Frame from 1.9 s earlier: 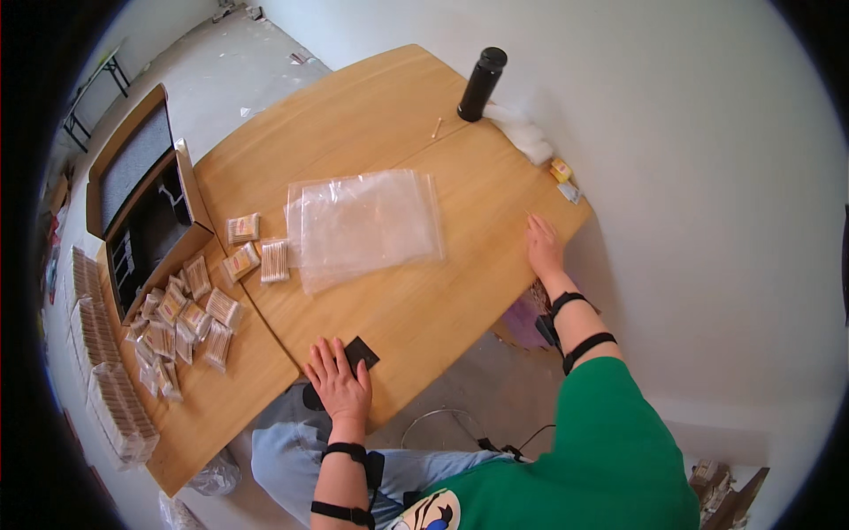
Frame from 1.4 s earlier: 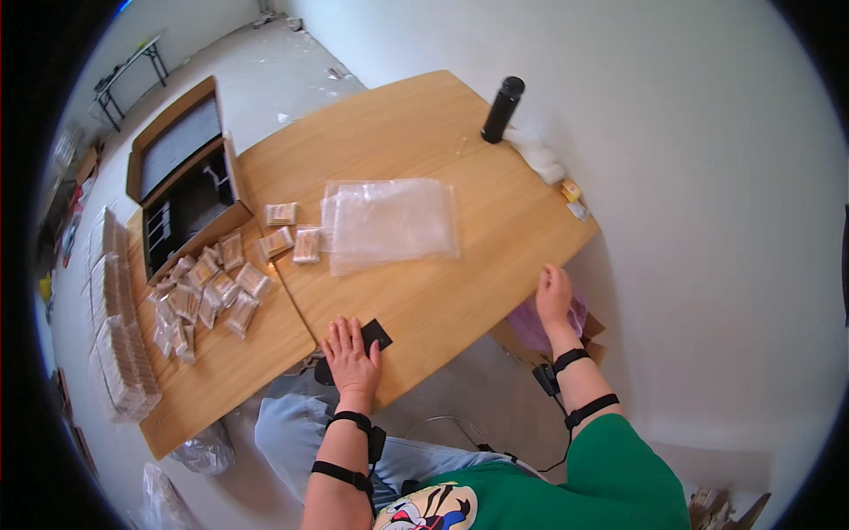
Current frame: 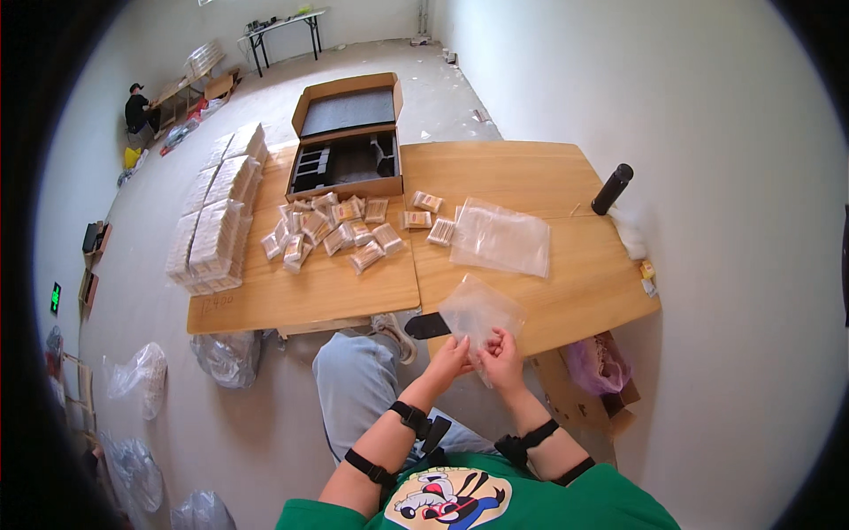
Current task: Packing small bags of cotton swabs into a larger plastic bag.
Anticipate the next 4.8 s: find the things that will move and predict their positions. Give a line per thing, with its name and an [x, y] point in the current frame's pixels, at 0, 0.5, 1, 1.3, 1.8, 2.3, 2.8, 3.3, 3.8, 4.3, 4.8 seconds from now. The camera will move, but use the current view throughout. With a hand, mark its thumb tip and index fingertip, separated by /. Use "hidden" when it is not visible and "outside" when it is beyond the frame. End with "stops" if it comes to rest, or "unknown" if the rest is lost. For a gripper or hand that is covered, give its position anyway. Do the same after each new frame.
large clear plastic bag: [480, 318] [477, 325] [460, 343] [460, 306] [453, 337] [467, 339] [477, 327] [456, 307] [482, 307] [471, 302] [402, 333]
left hand: [468, 338]/[472, 341] [469, 341]/[474, 351] [475, 349]/[469, 353] [479, 369]/[481, 365] [478, 359]/[481, 351] [427, 326]/[423, 320] [449, 339]/[434, 328] [453, 349]/[446, 326] [450, 340]/[445, 317] [414, 343]/[410, 318] [326, 367]/[316, 357]
right hand: [481, 346]/[484, 336] [476, 358]/[476, 347] [501, 352]/[502, 336] [505, 343]/[506, 314] [499, 355]/[501, 339] [490, 352]/[493, 340] [497, 326]/[502, 316] [494, 316]/[499, 304] [503, 301]/[505, 289] [482, 324]/[475, 298] [422, 374]/[400, 359]

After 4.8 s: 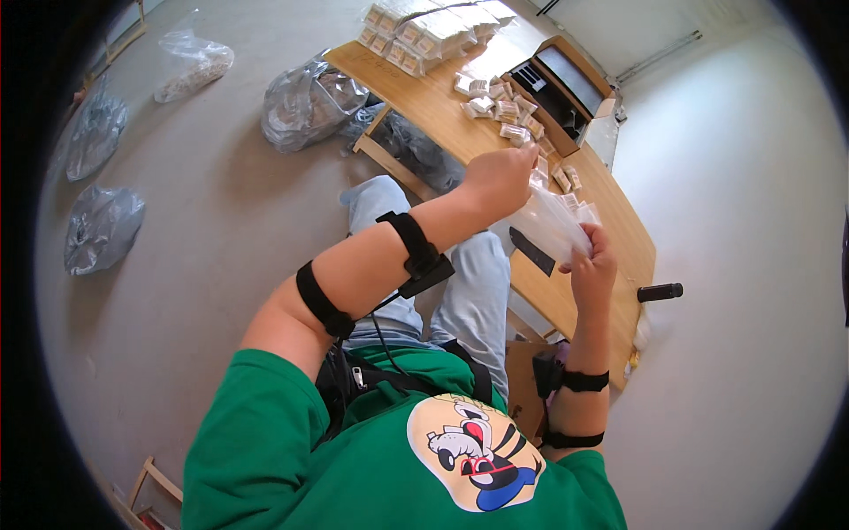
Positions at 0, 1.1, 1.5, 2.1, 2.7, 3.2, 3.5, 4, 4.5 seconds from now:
large clear plastic bag: [553, 223] [567, 255] [567, 275] [568, 304] [572, 309] [559, 294] [561, 276] [572, 276] [593, 282]
small cotton swab pack: hidden hidden hidden hidden hidden hidden [440, 207] [550, 245] [551, 279]
left hand: [524, 183]/[527, 170] [539, 219]/[537, 211] [522, 215]/[515, 218] [401, 240]/[398, 237] [408, 269]/[405, 265] [413, 241]/[408, 241] [441, 201]/[431, 206] [540, 219]/[544, 233] [544, 255]/[547, 261]
right hand: [576, 251]/[575, 230] [592, 272]/[599, 258] [575, 289]/[577, 282] [568, 314]/[572, 309] [567, 316]/[573, 315] [563, 309]/[566, 304] [564, 294]/[568, 290] [569, 296]/[577, 290] [545, 333]/[557, 327]

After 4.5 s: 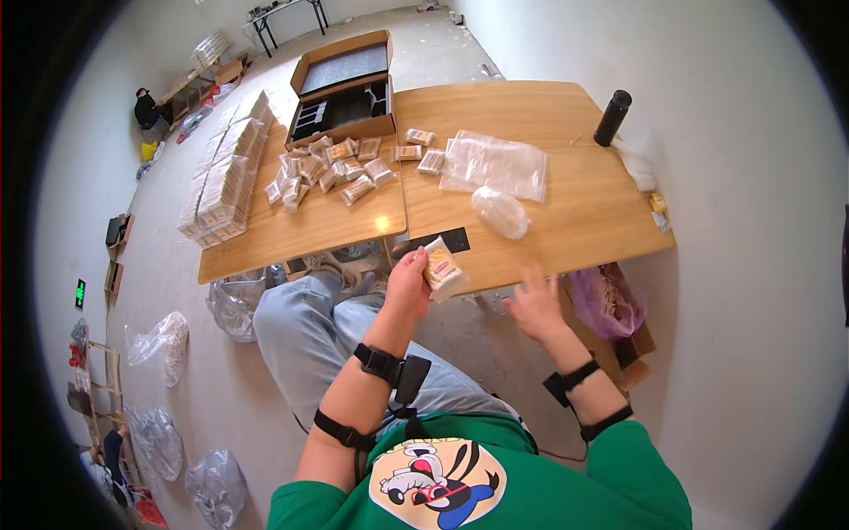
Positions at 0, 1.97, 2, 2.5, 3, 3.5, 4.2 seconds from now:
large clear plastic bag: [500, 212] [458, 245] [453, 245] [452, 256] [453, 253] [460, 254] [473, 252]
small cotton swab pack: [442, 269] [545, 217] [545, 217] [545, 217] [545, 217] [545, 217] [543, 223]
left hand: [423, 250]/[435, 249] [438, 248]/[434, 240] [433, 248]/[429, 238] [437, 251]/[447, 234] [434, 261]/[444, 239] [438, 262]/[441, 248] [454, 269]/[449, 244]
right hand: [510, 300]/[520, 280] [479, 236]/[478, 230] [470, 236]/[467, 230] [456, 264]/[456, 244] [458, 258]/[459, 241] [461, 268]/[468, 244] [546, 242]/[552, 224]

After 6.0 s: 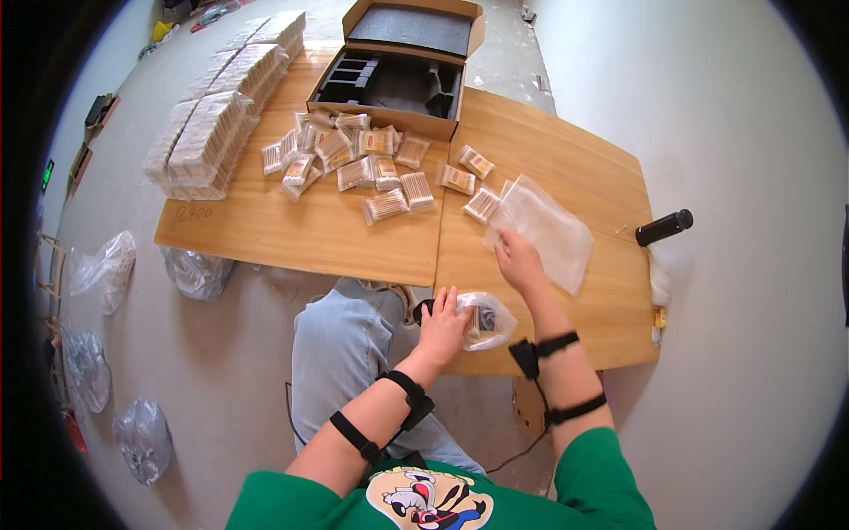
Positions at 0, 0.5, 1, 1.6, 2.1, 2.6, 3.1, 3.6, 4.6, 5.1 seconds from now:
small cotton swab pack: [483, 204] [476, 210] [477, 319] [489, 316] hidden hidden hidden hidden hidden hidden
small cotton swab pack: [475, 162] [475, 162] [475, 162] [475, 162] [475, 162] [475, 162] [487, 209] [480, 332] hidden hidden
left hand: [469, 324]/[471, 307] [467, 327]/[469, 308] [462, 323]/[462, 310] [479, 329]/[485, 320] [488, 330]/[494, 316] [490, 342]/[494, 333] [486, 339]/[492, 327] [460, 315]/[450, 296] [455, 310]/[450, 303] [459, 313]/[444, 300]
right hand: [496, 249]/[498, 232] [468, 227]/[477, 200] [483, 333]/[483, 310] [505, 313]/[513, 305] [519, 312]/[520, 309] [484, 183]/[483, 157] [499, 214]/[495, 204] [496, 344]/[490, 328] [462, 323]/[461, 310] [456, 213]/[455, 188]

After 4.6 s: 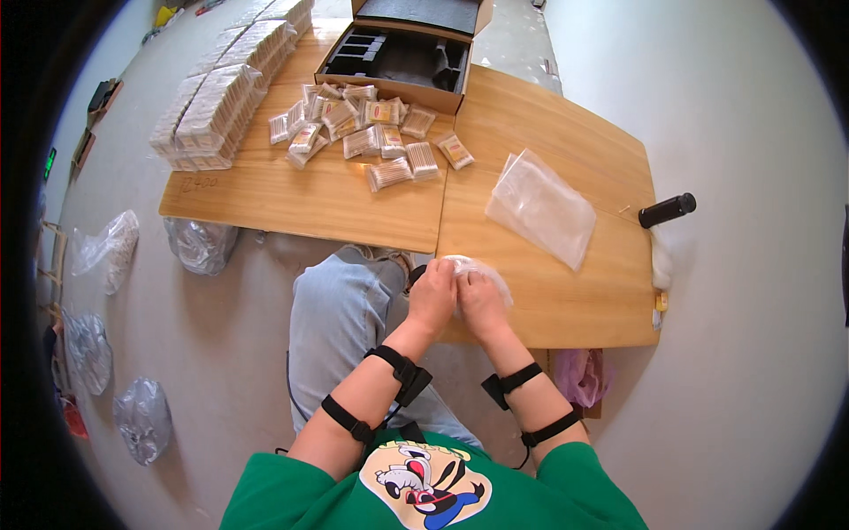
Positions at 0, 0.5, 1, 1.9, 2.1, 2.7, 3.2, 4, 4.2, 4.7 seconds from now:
small cotton swab pack: [455, 151] [454, 154] [474, 224] hidden hidden hidden hidden hidden hidden hidden
small cotton swab pack: [389, 174] [389, 174] [389, 174] [389, 174] [389, 174] [388, 172] [456, 224] hidden hidden hidden
left hand: [456, 277]/[450, 270] [460, 281]/[445, 268] [457, 277]/[442, 265] [479, 297]/[483, 284] [480, 291]/[486, 280] [399, 185]/[406, 171] [446, 231]/[453, 221] [482, 295]/[493, 283] [484, 300]/[496, 295] [462, 227]/[471, 217]
right hand: [462, 291]/[461, 278] [458, 182]/[459, 158] [487, 225]/[478, 217] [491, 279]/[503, 266] [495, 280]/[501, 273] [499, 280]/[500, 281] [503, 279]/[501, 279] [487, 278]/[488, 274] [510, 279]/[516, 275] [504, 284]/[510, 279]

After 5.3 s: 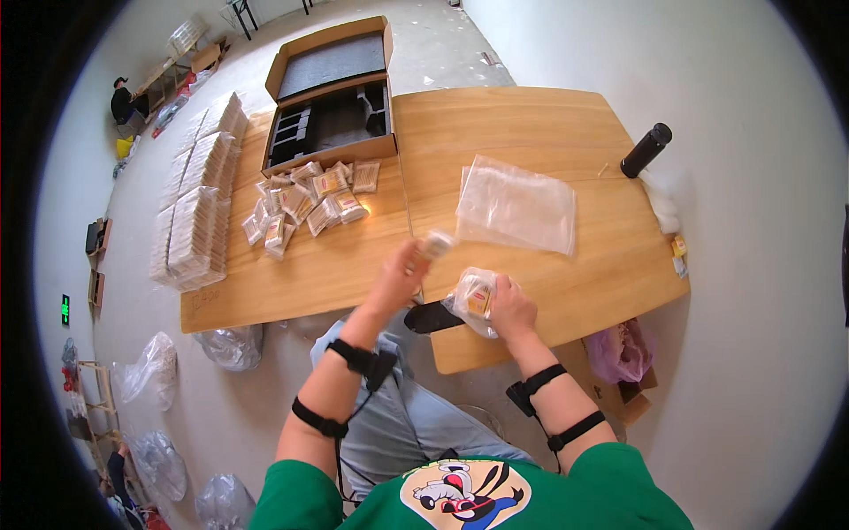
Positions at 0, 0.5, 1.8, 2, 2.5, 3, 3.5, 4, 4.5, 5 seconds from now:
large clear plastic bag: [478, 301] [473, 292] [478, 313] [468, 317] [475, 317] [474, 330] [474, 307] [470, 312] [470, 314] [476, 319]
small cotton swab pack: [322, 216] [322, 216] [322, 216] [312, 224] [372, 252] [469, 295] [489, 344] [465, 333] hidden hidden
small cotton swab pack: [349, 207] [349, 207] [349, 207] [343, 209] [425, 253] [440, 265] [440, 265] [440, 265] [440, 265] [446, 250]
small cotton swab pack: [297, 201] [297, 201] [297, 201] [297, 201] [402, 233] [406, 242] stops
small cotton swab pack: [302, 210] [302, 210] [302, 210] [302, 210] [371, 224] stops
left hand: [428, 266]/[424, 251] [464, 296]/[466, 288] [438, 293]/[431, 286] [360, 224]/[341, 201] [408, 265]/[415, 235] [457, 301]/[456, 294] [458, 313]/[447, 302] [446, 310]/[439, 307] [463, 316]/[456, 312] [464, 269]/[445, 246]
right hand: [497, 292]/[500, 284] [491, 293]/[499, 278] [471, 326]/[466, 312] [464, 324]/[453, 298] [474, 330]/[463, 305] [472, 294]/[469, 281] [500, 316]/[502, 308] [466, 332]/[463, 313] [452, 323]/[450, 312] [458, 323]/[450, 305]

